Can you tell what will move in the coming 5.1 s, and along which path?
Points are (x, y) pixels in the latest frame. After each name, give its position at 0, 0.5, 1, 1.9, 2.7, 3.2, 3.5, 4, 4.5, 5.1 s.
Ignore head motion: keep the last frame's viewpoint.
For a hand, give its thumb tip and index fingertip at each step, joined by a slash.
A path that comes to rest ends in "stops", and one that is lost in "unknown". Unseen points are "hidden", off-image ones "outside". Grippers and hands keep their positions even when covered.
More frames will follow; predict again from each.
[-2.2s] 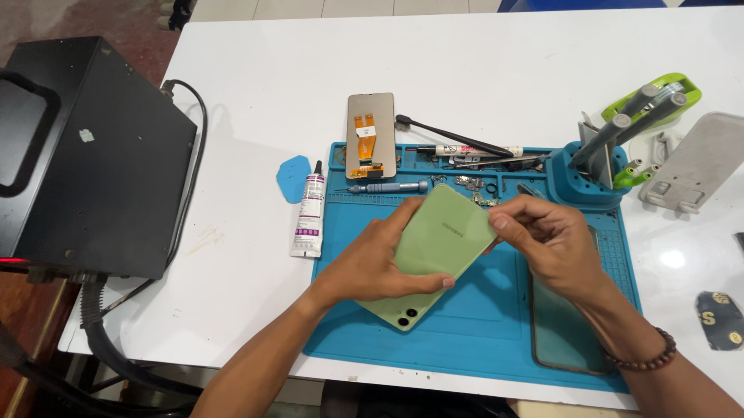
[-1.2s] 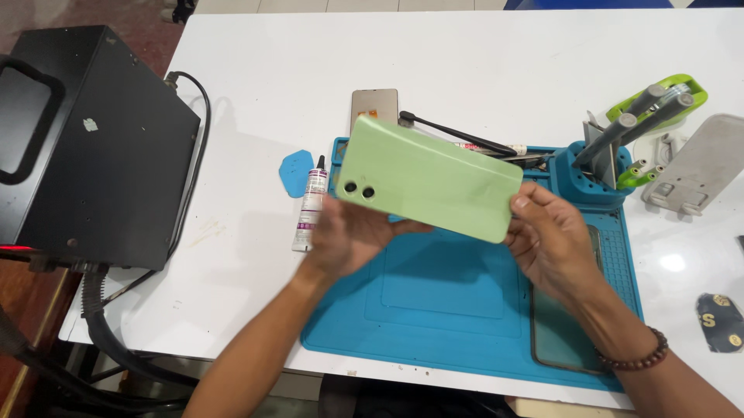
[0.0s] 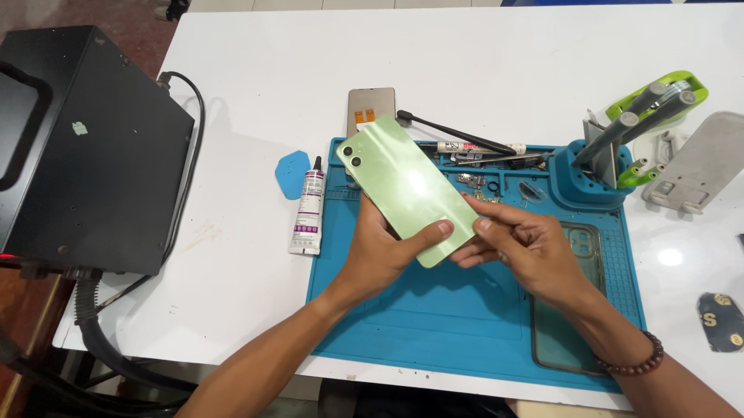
light green smartphone: (409, 190) (420, 206) (423, 209) (429, 215) (438, 222) (440, 224) (438, 220) (441, 217) (446, 219) (460, 219)
left hand: (444, 226)/(415, 179) (440, 233)/(436, 200) (440, 239)/(433, 198) (438, 225)/(434, 201) (439, 227)/(453, 218) (444, 232)/(450, 215) (441, 234)/(444, 207) (453, 247)/(443, 173) (476, 270)/(432, 171) (455, 246)/(422, 172)
right hand: (483, 224)/(463, 200) (459, 273)/(465, 243) (456, 276)/(455, 256) (452, 285)/(451, 267) (457, 273)/(457, 258) (451, 286)/(441, 275) (456, 286)/(440, 279) (459, 256)/(452, 194) (499, 232)/(451, 207) (504, 203)/(448, 206)

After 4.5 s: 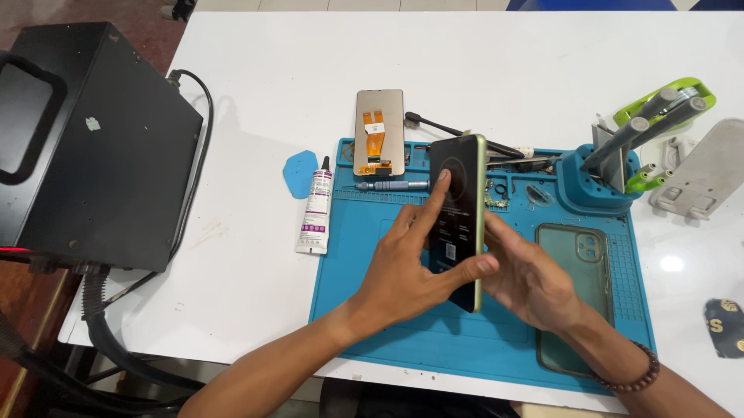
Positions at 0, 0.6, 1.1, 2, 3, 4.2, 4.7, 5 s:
light green smartphone: (457, 221) (470, 221) (468, 211) (468, 215) (469, 237) (482, 219) stops
left hand: (487, 273)/(444, 172) (466, 247)/(433, 172) (457, 240)/(428, 163) (451, 243)/(449, 195) (446, 235)/(450, 217) (464, 243)/(466, 221) stops
right hand: (511, 234)/(461, 208) (515, 205)/(459, 207) (514, 201)/(472, 189) (512, 207)/(503, 175) (506, 222)/(486, 204) (472, 252)/(531, 174) (502, 215)/(526, 178) (501, 216)/(521, 181)

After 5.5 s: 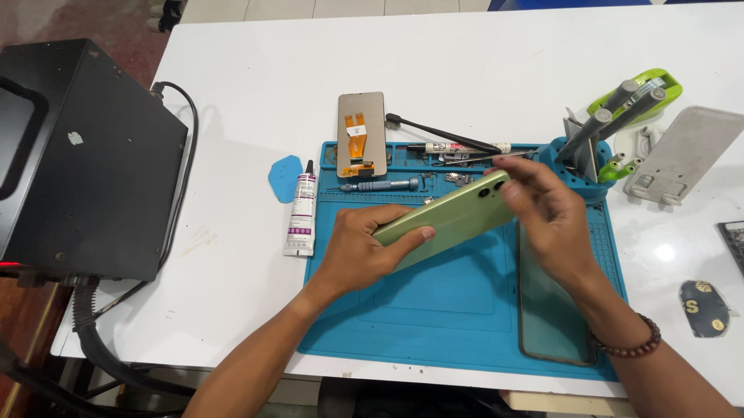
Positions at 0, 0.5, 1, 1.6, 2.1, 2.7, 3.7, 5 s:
light green smartphone: (446, 221) (449, 230) (444, 237) (435, 244) (434, 252) (432, 257) (431, 260) (424, 246)
left hand: (428, 234)/(425, 222) (434, 242)/(429, 230) (424, 241)/(421, 236) (421, 246)/(415, 241) (422, 255)/(415, 247) (420, 258)/(415, 249) (422, 260)/(416, 251) (412, 246)/(405, 244)
right hand: (506, 190)/(497, 164) (489, 207)/(489, 197) (508, 194)/(491, 194) (487, 220)/(481, 194) (490, 235)/(486, 214) (493, 225)/(485, 219) (487, 229)/(485, 225) (488, 214)/(476, 203)

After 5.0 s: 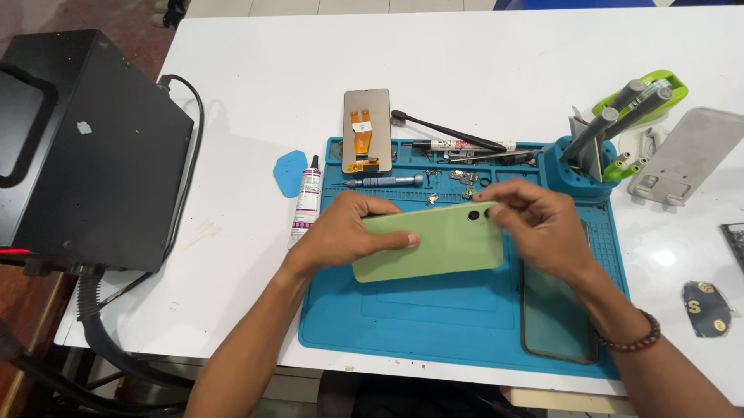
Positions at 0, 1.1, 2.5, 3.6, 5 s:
left hand: (416, 241)/(409, 240) (413, 236)/(408, 234) (438, 229)/(439, 218) (436, 222)/(438, 206) (441, 231)/(440, 216)
right hand: (492, 211)/(480, 199) (490, 213)/(480, 201) (481, 222)/(462, 217) (470, 222)/(458, 196) (488, 214)/(468, 220)

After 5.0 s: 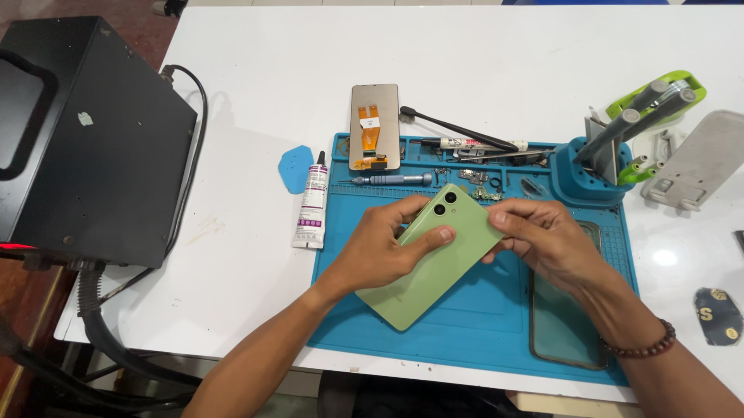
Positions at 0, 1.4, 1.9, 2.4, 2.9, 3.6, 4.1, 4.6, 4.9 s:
light green smartphone: (431, 257) (422, 254) (427, 261) (430, 261) (434, 256) (430, 243) (424, 233) stops
left hand: (452, 233)/(450, 218) (439, 215)/(448, 209) (440, 215)/(454, 227) (440, 213)/(454, 226) (462, 273)/(448, 200) (459, 245)/(434, 186) (446, 219)/(422, 173) (453, 236)/(417, 164) (453, 228)/(422, 162)
right hand: (499, 216)/(478, 221) (476, 233)/(468, 187) (484, 227)/(472, 189) (463, 255)/(467, 184) (483, 226)/(475, 182) (480, 223)/(467, 203) (460, 249)/(449, 204) (462, 257)/(453, 242) (469, 240)/(459, 248)

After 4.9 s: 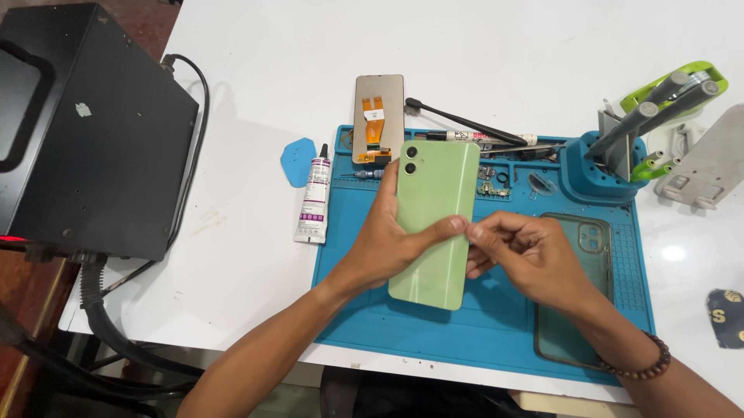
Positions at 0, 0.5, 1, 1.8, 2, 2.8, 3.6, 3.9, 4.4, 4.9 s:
light green smartphone: (434, 224) (414, 205) (415, 202) (405, 192) (406, 191) (430, 213) (441, 226) (444, 226) (441, 219) (441, 216)
left hand: (461, 223)/(429, 154) (440, 197)/(401, 145) (458, 221)/(407, 148) (437, 197)/(391, 144) (444, 195)/(389, 144) (442, 200)/(414, 173) (445, 209)/(436, 194) (451, 211)/(449, 197) (445, 205)/(428, 188) (420, 200)/(426, 149)
right hand: (476, 234)/(465, 243) (458, 269)/(445, 228) (468, 278)/(452, 221) (477, 244)/(459, 219) (463, 263)/(449, 246) (458, 287)/(476, 264) (457, 292)/(464, 282) (461, 289)/(449, 284) (461, 284)/(422, 294) (511, 202)/(497, 188)

